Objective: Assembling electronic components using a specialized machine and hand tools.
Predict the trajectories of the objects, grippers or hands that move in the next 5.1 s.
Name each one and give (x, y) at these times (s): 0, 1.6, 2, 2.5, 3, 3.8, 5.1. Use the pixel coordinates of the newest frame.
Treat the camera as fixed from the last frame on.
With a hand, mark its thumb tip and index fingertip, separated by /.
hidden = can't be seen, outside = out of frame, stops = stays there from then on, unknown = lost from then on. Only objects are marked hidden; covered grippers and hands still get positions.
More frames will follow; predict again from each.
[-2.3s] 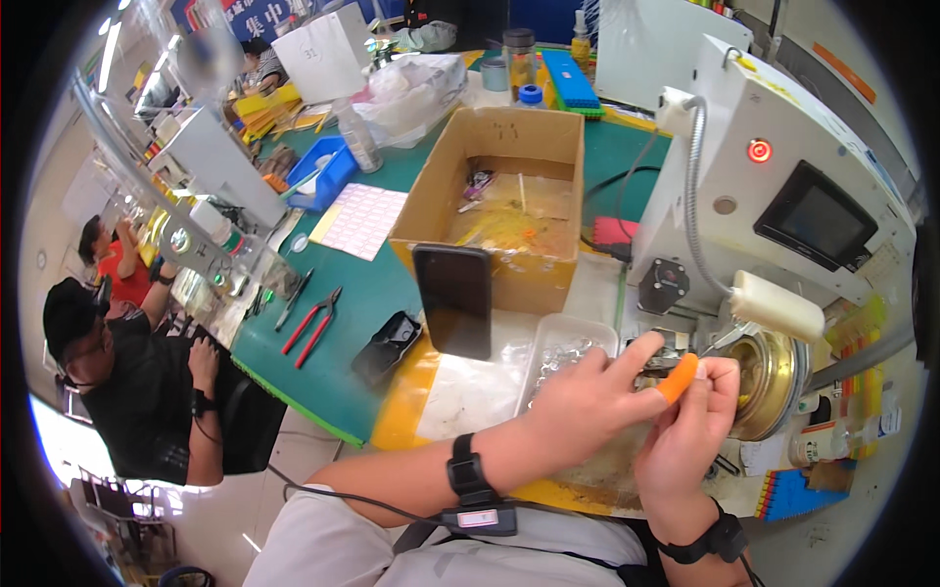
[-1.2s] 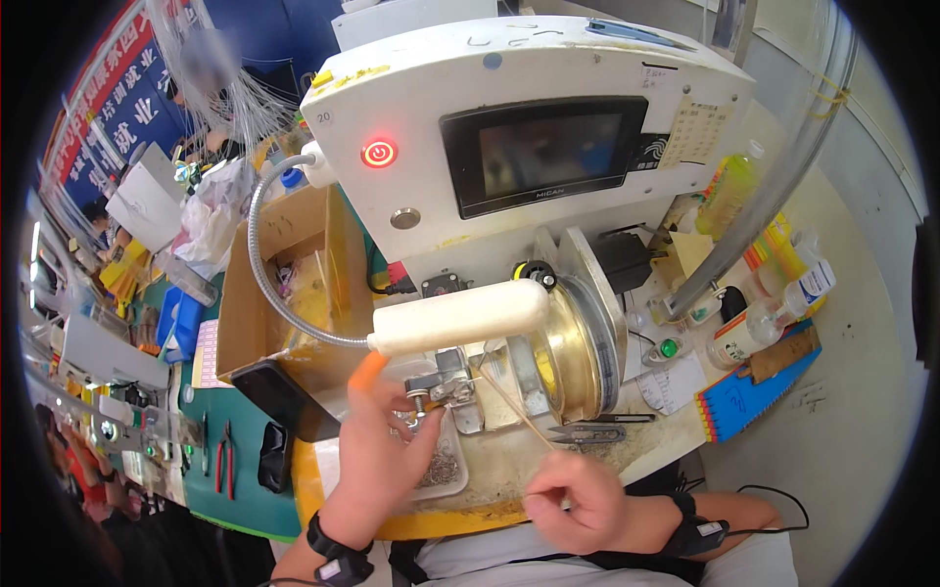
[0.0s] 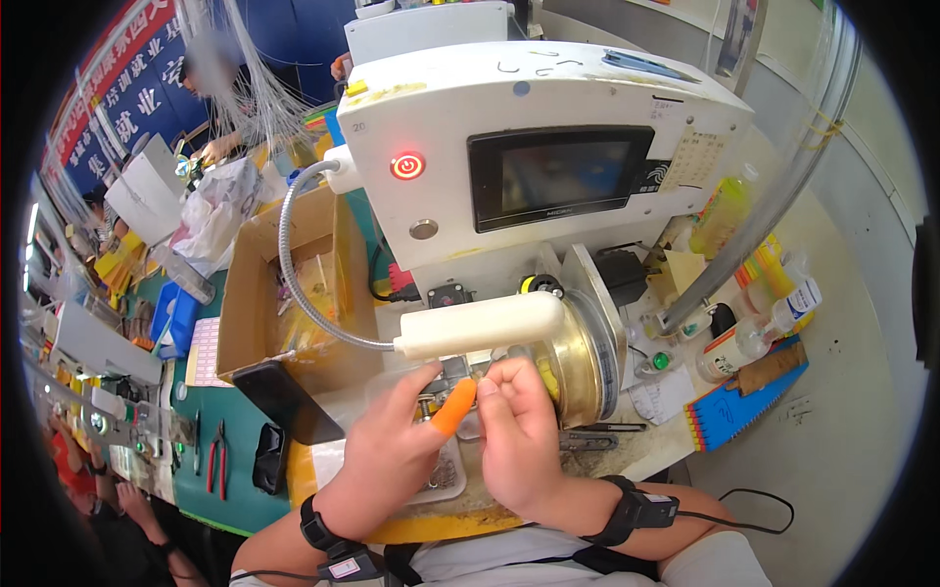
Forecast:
left hand: (432, 423)/(454, 394) (456, 449)/(470, 429) (517, 469)/(536, 440) (537, 376)/(553, 353) (528, 397)/(540, 393) (404, 405)/(401, 397) (412, 418)/(408, 415)
right hand: (485, 382)/(485, 386) (736, 284)/(730, 280) (682, 329)/(674, 332) (566, 358)/(547, 353) (626, 328)/(621, 311) (637, 324)/(653, 336) (721, 298)/(733, 312)

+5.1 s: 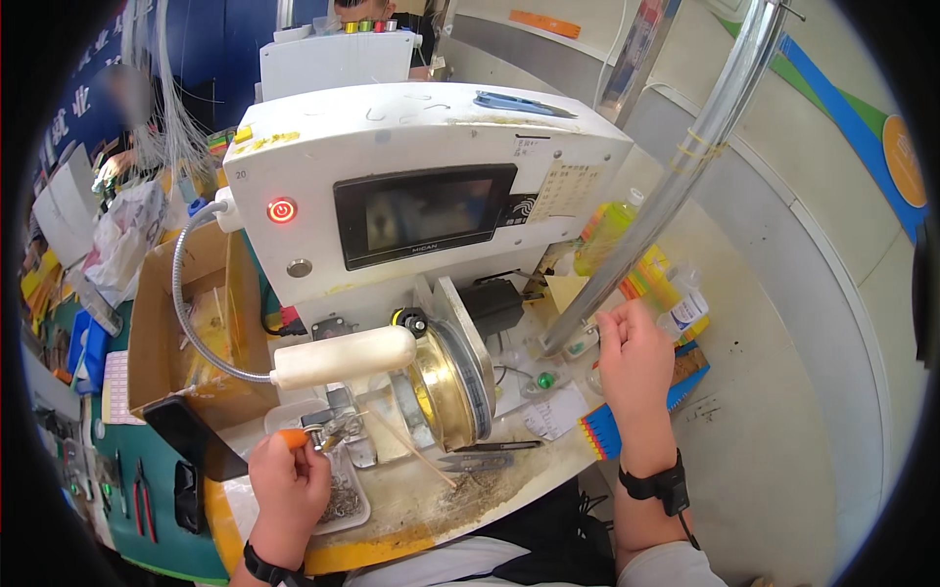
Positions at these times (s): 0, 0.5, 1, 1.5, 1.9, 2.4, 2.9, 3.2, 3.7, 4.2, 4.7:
left hand: (311, 450)/(307, 447) (311, 450)/(306, 445) (296, 443)/(290, 426) (344, 394)/(355, 370) (353, 384)/(373, 370) (356, 394)/(374, 377) (379, 487)/(378, 480) (348, 437)/(353, 414) (364, 396)/(361, 377) (355, 424)/(341, 408) (373, 454)/(383, 449)
right hand: (603, 316)/(616, 328) (603, 320)/(614, 331) (569, 422)/(575, 424) (367, 433)/(354, 407) (380, 408)/(368, 408) (371, 403)/(362, 397) (379, 413)/(372, 422) (380, 422)/(377, 429) (364, 394)/(357, 388) (384, 417)/(377, 425) (396, 478)/(394, 489)

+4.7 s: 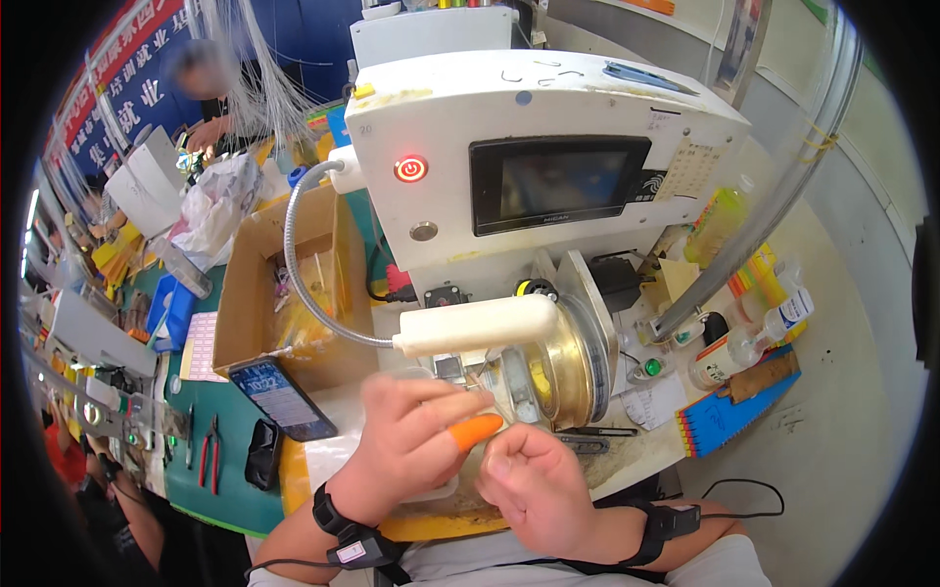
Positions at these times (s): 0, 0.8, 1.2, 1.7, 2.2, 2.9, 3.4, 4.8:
long wooden cotton swab: hidden (522, 445) (540, 442) (534, 438) (528, 445) (532, 436) (536, 445) (502, 441)
left hand: (475, 428)/(488, 424) (474, 448)/(476, 442) (473, 452)/(478, 447) stops
right hand: (496, 455)/(492, 466) (518, 453)/(517, 428) (576, 479)/(567, 473) (575, 499)/(569, 492) (566, 502)/(560, 495) (559, 511)/(556, 505) (562, 508)/(558, 505) (650, 410)/(665, 360)

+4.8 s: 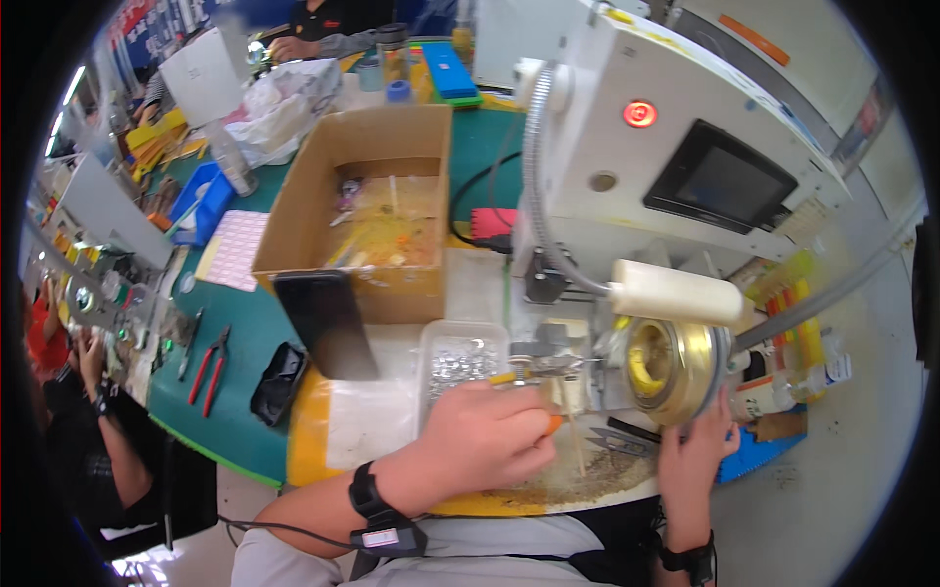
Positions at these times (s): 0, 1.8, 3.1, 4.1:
left hand: (540, 432)/(540, 432) (536, 415)/(516, 374) (514, 375)/(522, 365) (505, 359)/(520, 347)
right hand: (687, 426)/(714, 382) (657, 427)/(678, 390) (657, 428)/(678, 390) outside

